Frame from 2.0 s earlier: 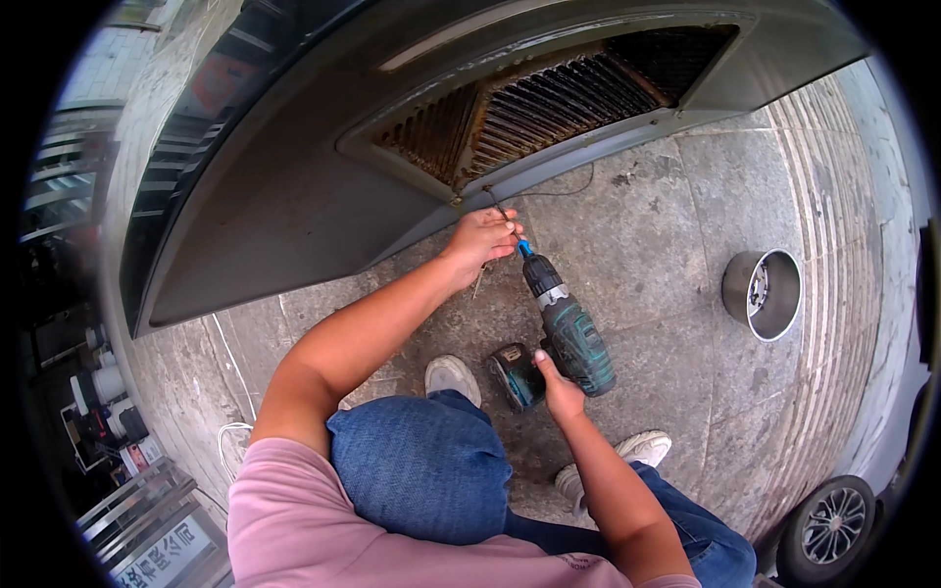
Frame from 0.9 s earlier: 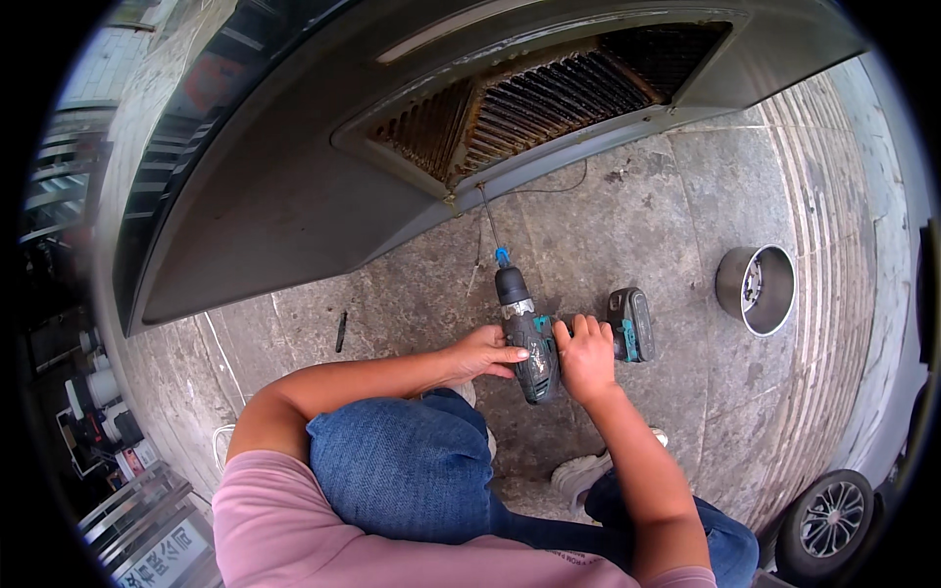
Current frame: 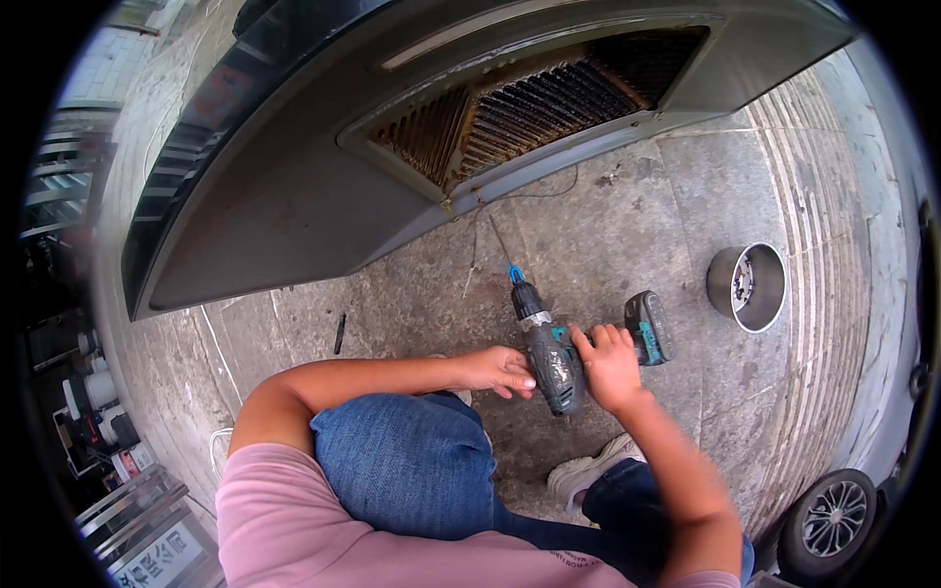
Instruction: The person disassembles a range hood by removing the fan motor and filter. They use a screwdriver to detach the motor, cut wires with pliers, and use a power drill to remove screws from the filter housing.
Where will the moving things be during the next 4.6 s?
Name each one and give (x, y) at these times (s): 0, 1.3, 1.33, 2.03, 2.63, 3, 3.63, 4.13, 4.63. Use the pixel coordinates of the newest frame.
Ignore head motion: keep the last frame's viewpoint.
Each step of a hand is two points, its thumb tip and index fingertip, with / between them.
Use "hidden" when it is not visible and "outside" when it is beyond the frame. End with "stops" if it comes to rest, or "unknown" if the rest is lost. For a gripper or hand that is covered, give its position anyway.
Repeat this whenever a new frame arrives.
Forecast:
teal cordless drill: (554, 360) (805, 337) (808, 339) (828, 376) (700, 294) (675, 270) (675, 269) (677, 273) (680, 283)
left hand: (532, 381)/(536, 373) (481, 218)/(474, 225) (490, 231)/(482, 236) (745, 287)/(761, 280) (685, 196)/(681, 194) (663, 197)/(641, 180) (661, 193)/(633, 176) (576, 195)/(555, 183) (570, 198)/(556, 188)
right hand: (591, 356)/(577, 329) (781, 355)/(798, 340) (783, 355)/(801, 339) (803, 372)/(815, 363) (674, 311)/(665, 286) (655, 288)/(644, 263) (651, 285)/(643, 263) (649, 293)/(646, 276) (653, 304)/(650, 287)

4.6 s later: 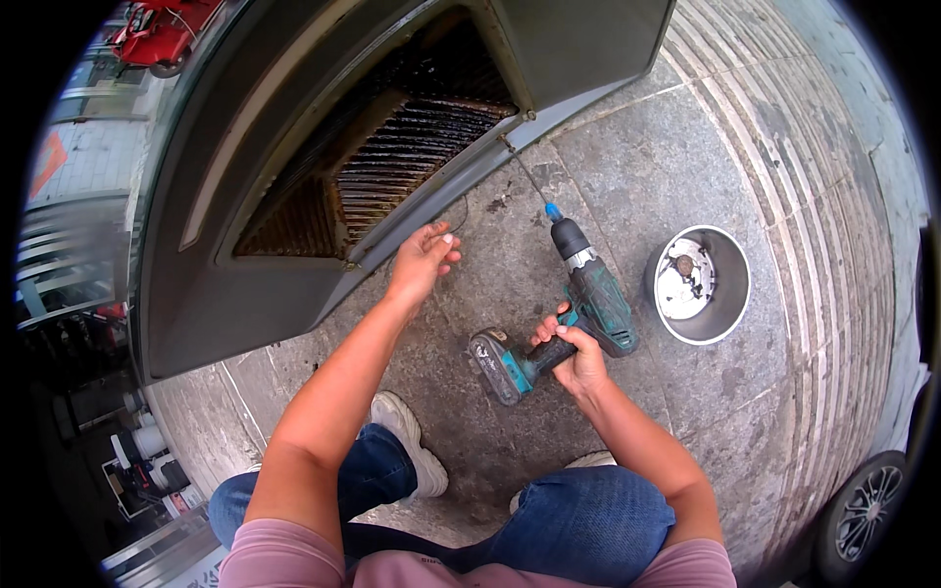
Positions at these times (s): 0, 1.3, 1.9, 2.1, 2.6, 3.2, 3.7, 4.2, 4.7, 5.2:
teal cordless drill: (597, 300) hidden (619, 350) (620, 351) (620, 350) (624, 349) (604, 293) (598, 279) (601, 283) (649, 360)
left hand: (449, 237)/(447, 226) (512, 146)/(510, 154) (497, 161)/(491, 178) (490, 156)/(482, 173) (479, 142)/(467, 155) (506, 177)/(493, 185) (483, 148)/(470, 156) (486, 149)/(473, 155) (487, 154)/(475, 157) (528, 202)/(517, 201)

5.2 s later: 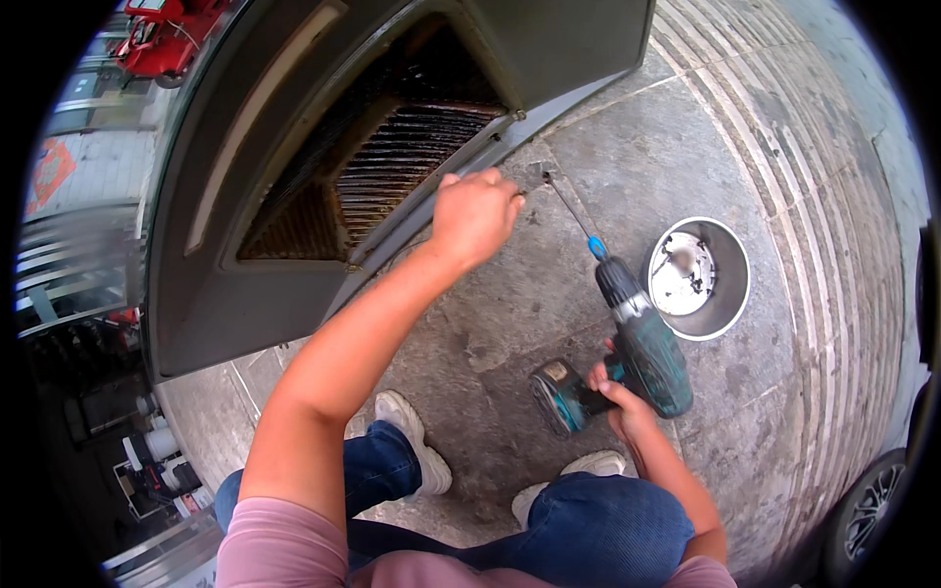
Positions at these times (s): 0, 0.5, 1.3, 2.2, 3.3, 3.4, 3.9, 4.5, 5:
teal cordless drill: (647, 356) (717, 463) (528, 326) (511, 320) (510, 318) (512, 318) (509, 317) (539, 341) (680, 412)
left hand: (518, 200)/(508, 199) (649, 276)/(638, 269) (359, 272)/(354, 277) (361, 275)/(359, 280) (372, 294)/(372, 295) (364, 287)/(361, 291) (363, 277)/(365, 278) (401, 287)/(397, 291) (541, 289)/(526, 292)
right hand: (601, 385)/(605, 341) (676, 469)/(683, 457) (507, 375)/(502, 357) (482, 364)/(480, 350) (483, 362)/(480, 346) (482, 361)/(479, 344) (480, 361)/(477, 345) (510, 383)/(506, 366) (631, 433)/(647, 381)

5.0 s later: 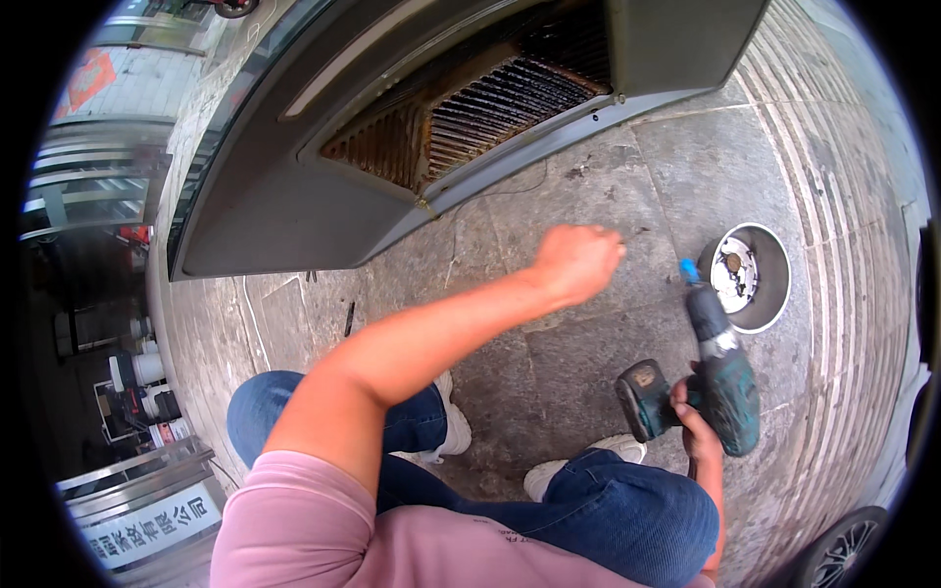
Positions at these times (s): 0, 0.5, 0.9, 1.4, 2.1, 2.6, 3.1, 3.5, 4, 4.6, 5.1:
teal cordless drill: (723, 392) (756, 456) (754, 449) (758, 453) (788, 462) (748, 400) (723, 410) stops
long-nose pliers: (310, 275) (310, 275) (310, 275) (310, 275) (310, 275) (310, 275) hidden hidden hidden (394, 320) (460, 311)
left hand: (619, 254)/(602, 255) (698, 280)/(696, 278) (726, 291)/(734, 275) (745, 297)/(760, 291) (413, 266)/(430, 241) (300, 350)/(297, 333) (332, 274)/(324, 272) (332, 273)/(324, 267) (333, 266)/(325, 257) (372, 353)/(378, 300) (425, 316)/(474, 262)
right hand: (676, 409)/(692, 363) (719, 455)/(743, 418) (720, 448)/(728, 434) (727, 451)/(731, 440) (754, 458)/(771, 446) (736, 440)/(759, 416) (809, 321)/(818, 247) (650, 326)/(635, 269) (608, 345)/(588, 304) (429, 331)/(405, 260) (494, 349)/(496, 275)

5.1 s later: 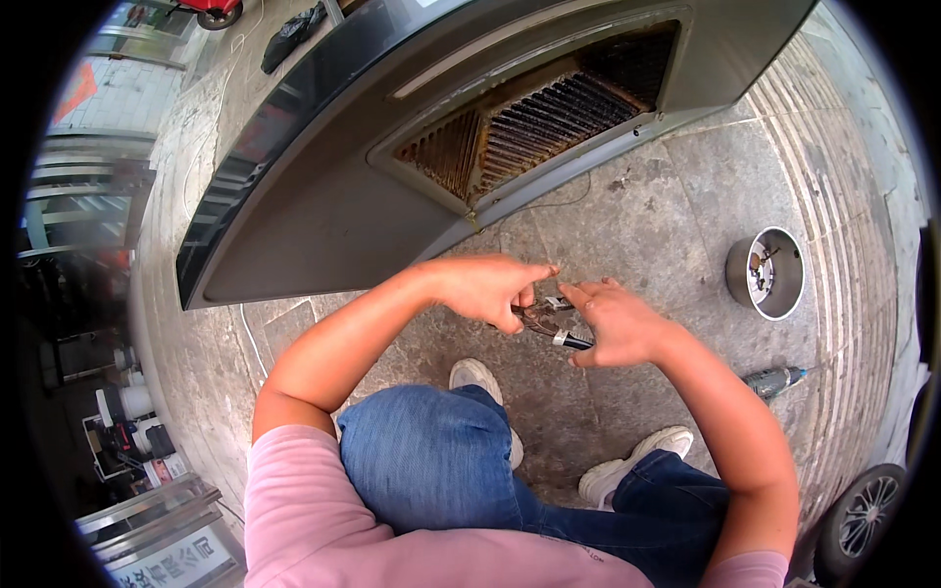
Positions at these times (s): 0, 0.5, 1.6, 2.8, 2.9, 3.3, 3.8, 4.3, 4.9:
greasy slatted hood filter: (537, 118) (537, 118) (546, 120) (557, 130) (566, 141) (638, 208) (644, 220) stops
long-nose pliers: (550, 323) (494, 202) (481, 191) (478, 208) (486, 216) (588, 266) (793, 310) (725, 386) (709, 386)
left hand: (513, 332)/(554, 273) (477, 282)/(475, 250) (259, 97)/(222, 62) (278, 89)/(254, 50) (278, 89)/(254, 49) (270, 93)/(245, 50) (477, 242)/(507, 198) (491, 267)/(514, 235) (515, 277)/(535, 249)
right hand: (578, 359)/(570, 286) (488, 232)/(518, 205) (486, 214)/(508, 208) (489, 239)/(510, 234) (494, 250)/(513, 247) (592, 292)/(606, 281) (781, 329)/(776, 316) (715, 390)/(721, 374) (695, 390)/(706, 373)

